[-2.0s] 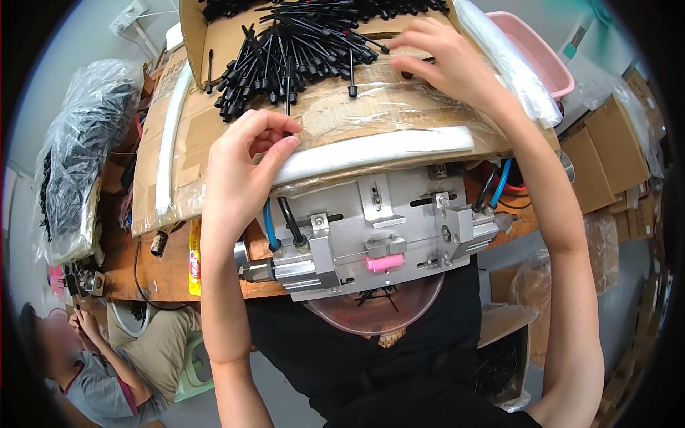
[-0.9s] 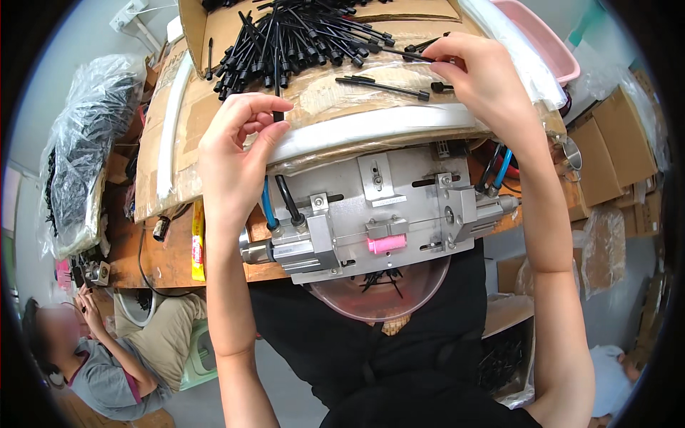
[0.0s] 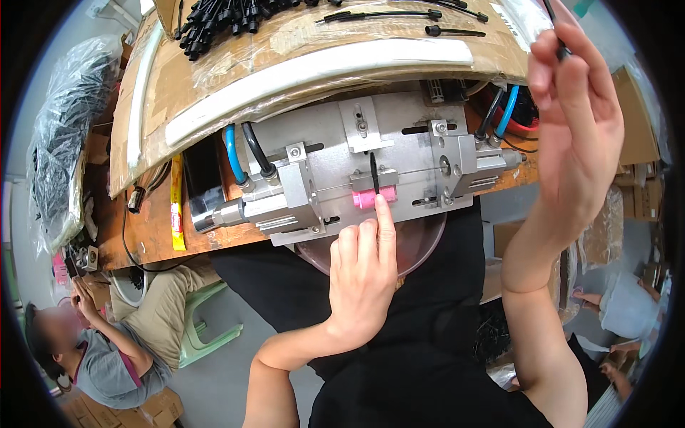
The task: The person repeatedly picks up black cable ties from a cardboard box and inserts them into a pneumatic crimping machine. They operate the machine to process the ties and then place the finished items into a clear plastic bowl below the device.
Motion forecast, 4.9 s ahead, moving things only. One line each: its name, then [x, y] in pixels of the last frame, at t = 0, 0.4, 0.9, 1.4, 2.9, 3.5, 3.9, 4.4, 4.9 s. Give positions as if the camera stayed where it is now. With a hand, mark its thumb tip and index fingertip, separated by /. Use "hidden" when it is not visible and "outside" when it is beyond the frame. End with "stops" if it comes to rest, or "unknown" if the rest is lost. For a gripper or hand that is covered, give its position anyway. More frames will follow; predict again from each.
black cable tie: [553, 21] [467, 154] [376, 194] hidden hidden hidden hidden hidden hidden
black cable tie: [398, 14] [398, 14] [398, 14] [385, 24] [486, 111] hidden hidden hidden hidden
black cable tie: hidden hidden hidden hidden hidden hidden hidden [298, 58] [368, 169]
small black pick tool: [335, 16] [335, 16] [335, 16] [335, 16] [335, 16] outside [507, 62] [455, 67] [395, 125]
left hand: [372, 249]/[378, 195] [370, 246]/[372, 192] [347, 278]/[346, 224] [324, 6]/outside [373, 241]/[377, 186] [430, 37]/[452, 27] [357, 34]/outside [270, 68]/[280, 49] [363, 224]/[368, 173]
right hand: [579, 62]/[545, 24] [433, 215]/[462, 159] [379, 244]/[375, 197] [427, 8]/outside [495, 129]/[487, 121] outside [502, 59]/[495, 51] [441, 71]/[437, 60] [395, 116]/[380, 117]

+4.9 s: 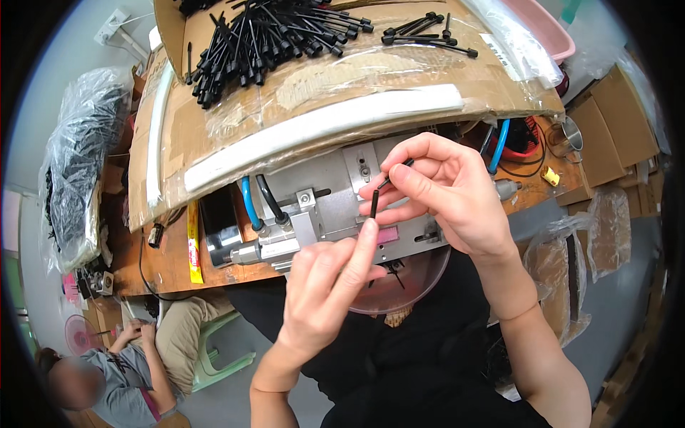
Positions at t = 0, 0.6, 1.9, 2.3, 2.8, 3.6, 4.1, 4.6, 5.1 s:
black cable tie: [374, 214] [394, 245] hidden hidden hidden hidden hidden hidden hidden
small black pick tool: [396, 173] [419, 200] hidden hidden hidden hidden hidden hidden hidden
black cable tie: hidden hidden hidden hidden [391, 19] [477, 75] [468, 154] [383, 232] hidden
black cable tie: hidden hidden hidden hidden hidden [359, 218] [379, 221] hidden hidden
left hand: [371, 262]/[372, 220] [389, 306]/[390, 258] [416, 311]/[411, 303] [402, 318]/[400, 301] [356, 165]/[364, 139] [359, 278]/[360, 232] [387, 272]/[381, 230] [354, 295]/[348, 240] [292, 94]/[298, 80]
right hand: [394, 167]/[382, 167] [409, 204]/[399, 205] [367, 16]/[374, 9] [328, 49]/[343, 43] [389, 32]/[401, 33] [473, 111]/[466, 79] [445, 228]/[452, 209] [394, 276]/[384, 234] [362, 72]/[363, 48]

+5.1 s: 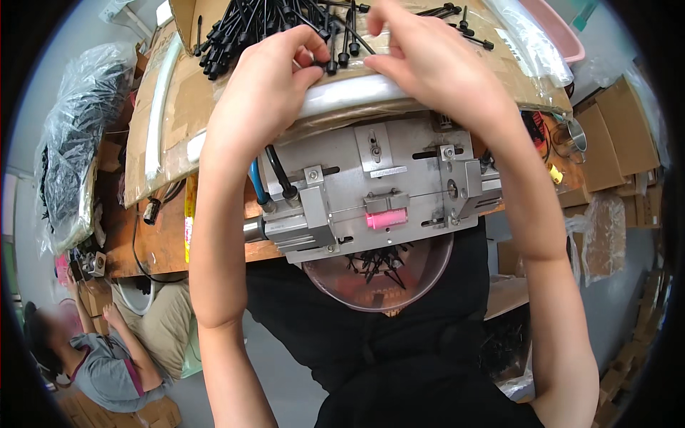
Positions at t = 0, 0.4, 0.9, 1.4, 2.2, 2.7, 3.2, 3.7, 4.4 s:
black cable tie: [319, 51] [286, 76] [387, 206] hidden hidden hidden hidden hidden hidden
black cable tie: [360, 39] [448, 29] [512, 96] [394, 216] hidden hidden hidden hidden hidden
black cable tie: hidden hidden hidden hidden [309, 64] [337, 156] [387, 204] hidden hidden
black cable tie: hidden hidden hidden hidden [391, 16] [511, 66] [509, 121] [387, 217] hidden
black cable tie: hidden hidden hidden hidden [326, 61] [326, 61] [326, 61] [324, 62] [370, 204]
black cable tie: hidden hidden hidden hidden hidden [356, 51] [356, 51] [356, 51] [374, 52]
left hand: [305, 70]/[311, 58] [286, 133]/[291, 95] [388, 259]/[390, 214] [377, 285]/[376, 232] [304, 81]/[303, 72] [345, 231]/[352, 175] [384, 261]/[390, 210] [303, 109]/[315, 75] [372, 264]/[374, 241]
right hand: [377, 53]/[380, 31] [448, 42]/[436, 29] [513, 154]/[513, 128] [403, 264]/[401, 222] [397, 25]/[393, 15] [514, 74]/[500, 46] [491, 186]/[499, 160] [398, 263]/[393, 221] [392, 40]/[390, 24]

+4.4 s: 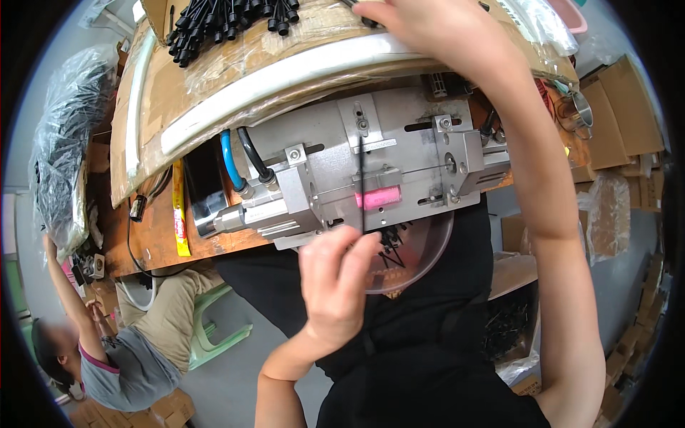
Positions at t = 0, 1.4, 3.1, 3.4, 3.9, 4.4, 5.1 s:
black cable tie: hidden hidden hidden hidden [292, 34] [361, 146] hidden
left hand: [368, 249]/[369, 224] [341, 38]/[335, 23] [318, 172]/[312, 105] outside [294, 72]/[293, 50] [360, 212]/[360, 151] [253, 29]/[264, 8]
right hand: outside outside [420, 181]/[400, 139] outside outside outside outside

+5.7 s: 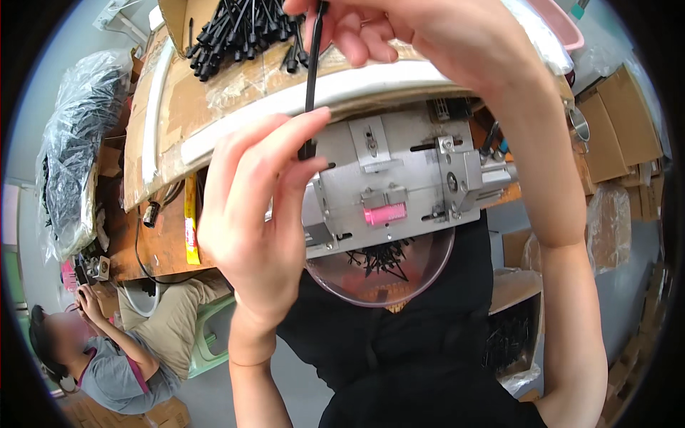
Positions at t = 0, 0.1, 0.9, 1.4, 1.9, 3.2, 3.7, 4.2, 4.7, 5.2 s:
small black pick tool: [339, 20] [339, 20] [339, 20] [339, 20] [339, 20] [339, 20] [339, 20] [339, 20] [368, 72] [403, 152]
black cable tie: [312, 80] [337, 141] [385, 198] hidden hidden hidden hidden hidden hidden hidden
black cable tie: hidden hidden hidden hidden hidden [412, 228] [387, 200] hidden hidden hidden
black cable tie: hidden hidden hidden hidden hidden [360, 48] [360, 48] [360, 48] [323, 91] [394, 180]
left hand: [300, 159]/[304, 113] [336, 206]/[330, 147] [383, 258]/[386, 207] [361, 244]/[374, 178] [305, 114]/[319, 89] [390, 294]/[403, 240] [401, 246]/[388, 204] [414, 104]/[403, 58] [343, 154]/[347, 123] [375, 235]/[394, 191]
right hand: outside/[292, 22] [308, 55]/[307, 90] [442, 94]/[426, 84] [284, 44]/[280, 46] [275, 27]/[267, 26] [412, 192]/[408, 197] [468, 170]/[450, 170] [370, 8]/[364, 2] outside [412, 139]/[404, 137]

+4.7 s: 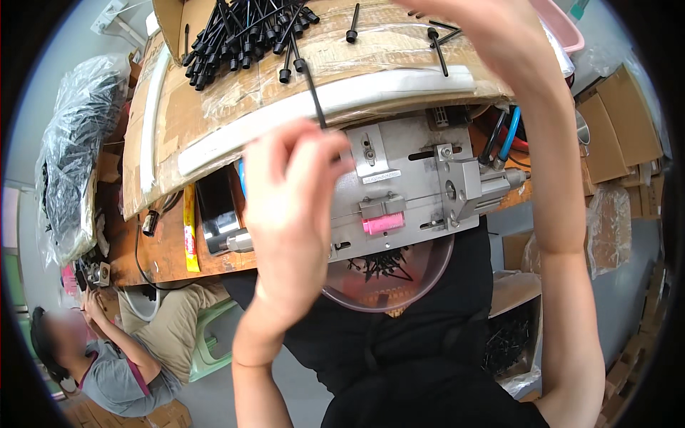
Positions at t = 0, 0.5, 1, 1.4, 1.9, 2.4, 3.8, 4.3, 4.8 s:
small black pick tool: [367, 92] [400, 162] [423, 198] [424, 214] [433, 221] [440, 240] hidden hidden hidden
black cable tie: [316, 102] [390, 190] [403, 244] [412, 246] [417, 255] [428, 278] hidden hidden hidden
black cable tie: hidden hidden hidden hidden hidden hidden [278, 65] [274, 83] [233, 97]
black cable tie: hidden hidden hidden hidden hidden hidden hidden [362, 49] [380, 12]
left hand: [339, 164]/[342, 133] [372, 244]/[390, 201] [400, 304]/[407, 256] [405, 292]/[413, 257] [400, 305]/[419, 266] [416, 333]/[425, 280] [266, 91]/[269, 79] [240, 124]/[251, 110] [225, 139]/[234, 86]
right hand: outside [408, 150]/[400, 146] [416, 217]/[418, 210] [422, 209]/[420, 206] [427, 219]/[429, 215] [430, 260]/[426, 251] [311, 45]/[299, 38] [373, 44]/[359, 34] outside

